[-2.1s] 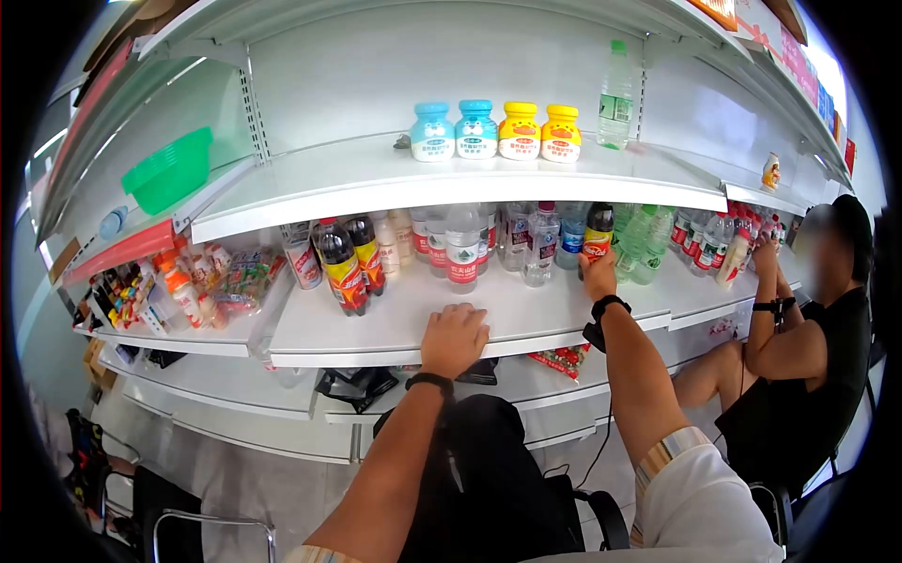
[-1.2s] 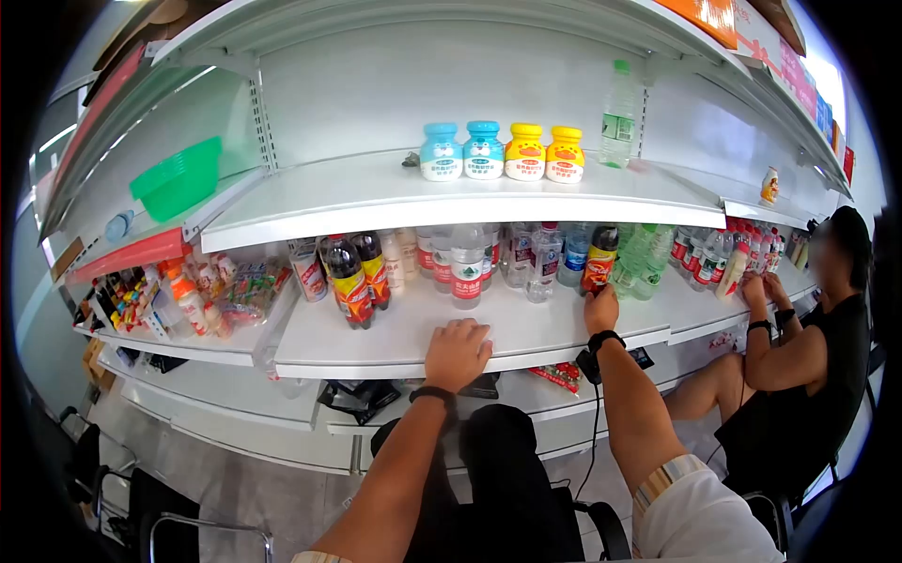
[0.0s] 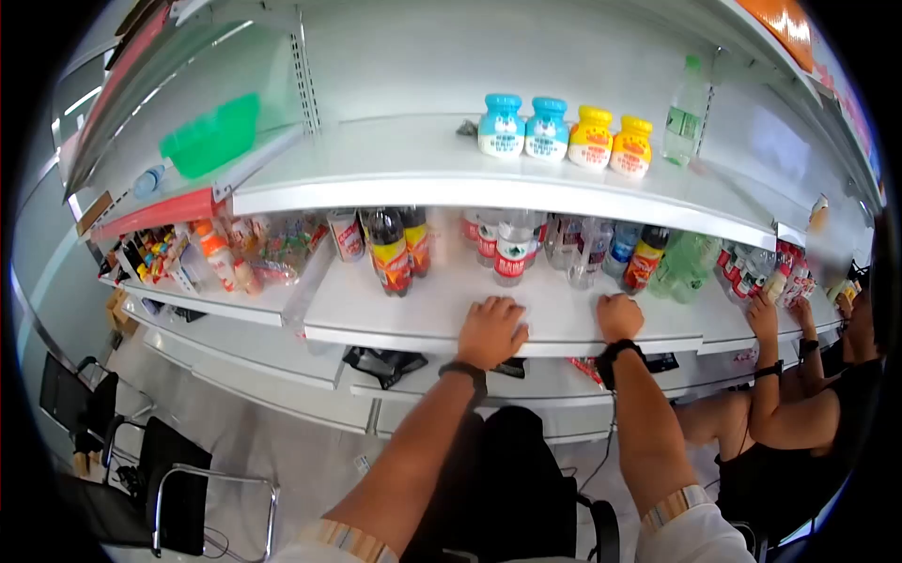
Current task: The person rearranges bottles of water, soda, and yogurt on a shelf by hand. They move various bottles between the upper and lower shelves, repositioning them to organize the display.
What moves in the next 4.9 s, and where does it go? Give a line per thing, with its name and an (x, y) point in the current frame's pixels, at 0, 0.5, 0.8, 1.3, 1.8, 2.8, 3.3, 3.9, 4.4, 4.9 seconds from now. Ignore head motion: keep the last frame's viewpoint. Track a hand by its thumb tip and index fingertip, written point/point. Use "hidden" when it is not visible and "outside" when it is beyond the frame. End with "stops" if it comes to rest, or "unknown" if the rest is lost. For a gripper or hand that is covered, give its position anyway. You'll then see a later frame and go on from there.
left hand: (521, 323)/(520, 306) (418, 305)/(412, 307) (373, 280)/(363, 290) (400, 293)/(375, 277) (402, 296)/(380, 282) (398, 296)/(377, 288) (399, 294)/(378, 284) (400, 295)/(380, 284) (399, 295)/(380, 285) (380, 287)/(375, 281)
right hand: (604, 292)/(611, 302) (584, 294)/(588, 305) stops

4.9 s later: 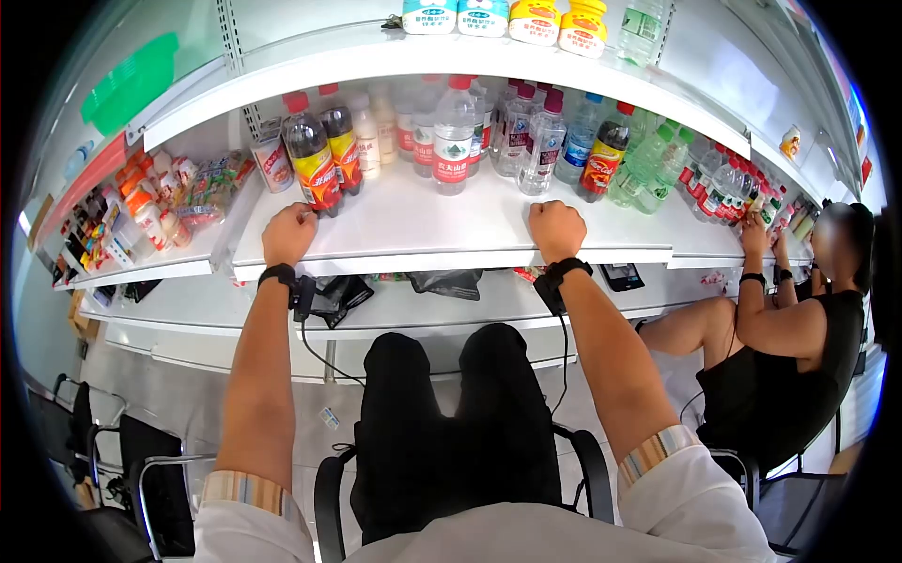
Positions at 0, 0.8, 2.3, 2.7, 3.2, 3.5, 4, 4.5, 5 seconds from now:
left hand: (310, 212)/(306, 207) (300, 213)/(299, 214) (314, 250)/(319, 247) (426, 493)/(419, 470) (354, 464)/(379, 470) (389, 473)/(380, 482) (379, 413)/(375, 425) (425, 517)/(396, 470) (400, 512)/(393, 491)
right hand: (539, 202)/(545, 215) (539, 205)/(541, 216) (590, 144)/(593, 149) (547, 293)/(549, 298) (516, 360)/(511, 363) (521, 355)/(514, 360) (527, 346)/(519, 352) (522, 357)/(515, 366) (527, 327)/(518, 328)

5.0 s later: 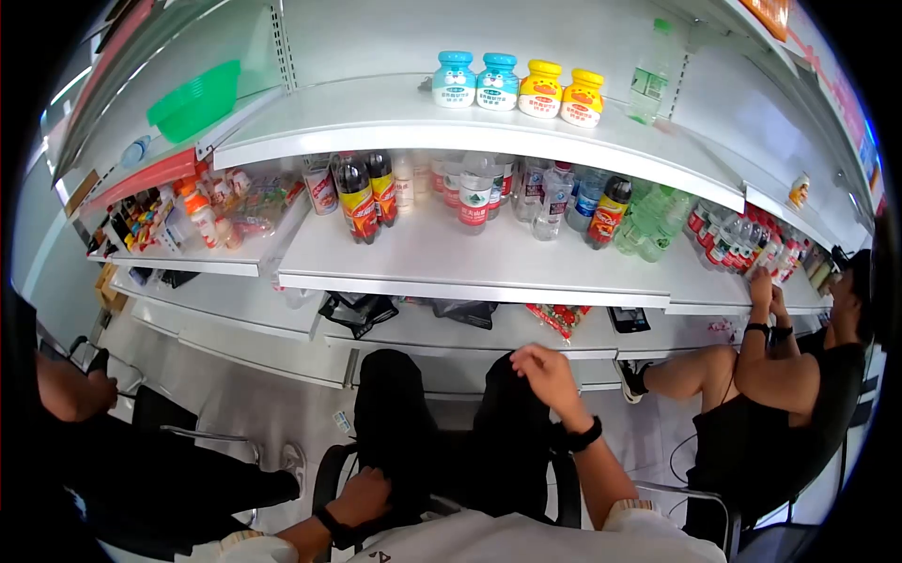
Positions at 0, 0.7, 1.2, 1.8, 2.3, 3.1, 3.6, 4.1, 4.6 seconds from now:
dark soda bottle with red cap and yellow-red label: (607, 214) (607, 214) (608, 214) (606, 216) (455, 266) (218, 210) (213, 206) (212, 231) (212, 231)
small blue yogurt bottle: (454, 80) (454, 80) (454, 80) (454, 80) (454, 80) (454, 80) (454, 80) (454, 80) (438, 91)
left hand: (390, 503)/(387, 484) (389, 486)/(384, 483) (451, 421)/(456, 413) (417, 405)/(428, 391) (462, 314)/(440, 271) (241, 228)/(220, 223) (227, 211)/(210, 198) (450, 89)/(432, 51) (460, 114)/(444, 55)
right hand: (520, 354)/(513, 355) (619, 98)/(616, 96) (597, 232)/(617, 223) (585, 238)/(604, 236) (445, 328)/(454, 307) (527, 279)/(529, 270) (531, 276)/(532, 265) (497, 121)/(501, 126) (479, 77)/(488, 49)

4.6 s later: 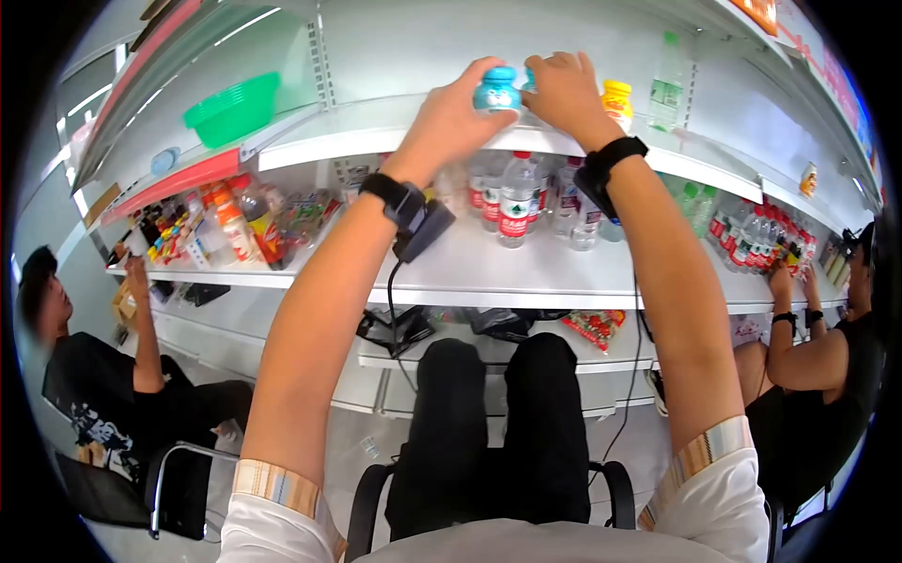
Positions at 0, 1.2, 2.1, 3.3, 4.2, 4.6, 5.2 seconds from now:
small blue yogurt bottle: (496, 94) (468, 244) (480, 242) (483, 250) (482, 245) stops
small blue yogurt bottle: (530, 82) (530, 236) (508, 250) (513, 246) (512, 246) (516, 244) (509, 246)
left hand: (519, 115)/(499, 63) (473, 257)/(451, 233) (478, 266)/(461, 254) (491, 269)/(475, 255) (493, 261)/(476, 250) (492, 263)/(466, 264) (488, 256)/(476, 249)
right hand: (522, 89)/(529, 63) (514, 250)/(535, 203) (493, 267)/(511, 230) (497, 262)/(513, 237) stops

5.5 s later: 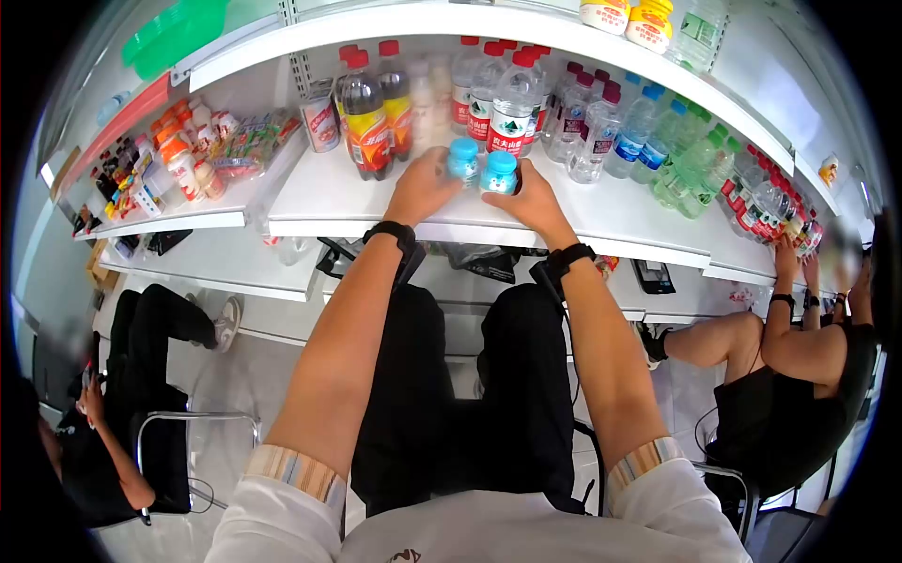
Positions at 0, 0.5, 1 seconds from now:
small blue yogurt bottle: (498, 173) (533, 172) (537, 155)
right hand: (484, 193)/(505, 163) (513, 183)/(550, 164) (522, 173)/(552, 151)

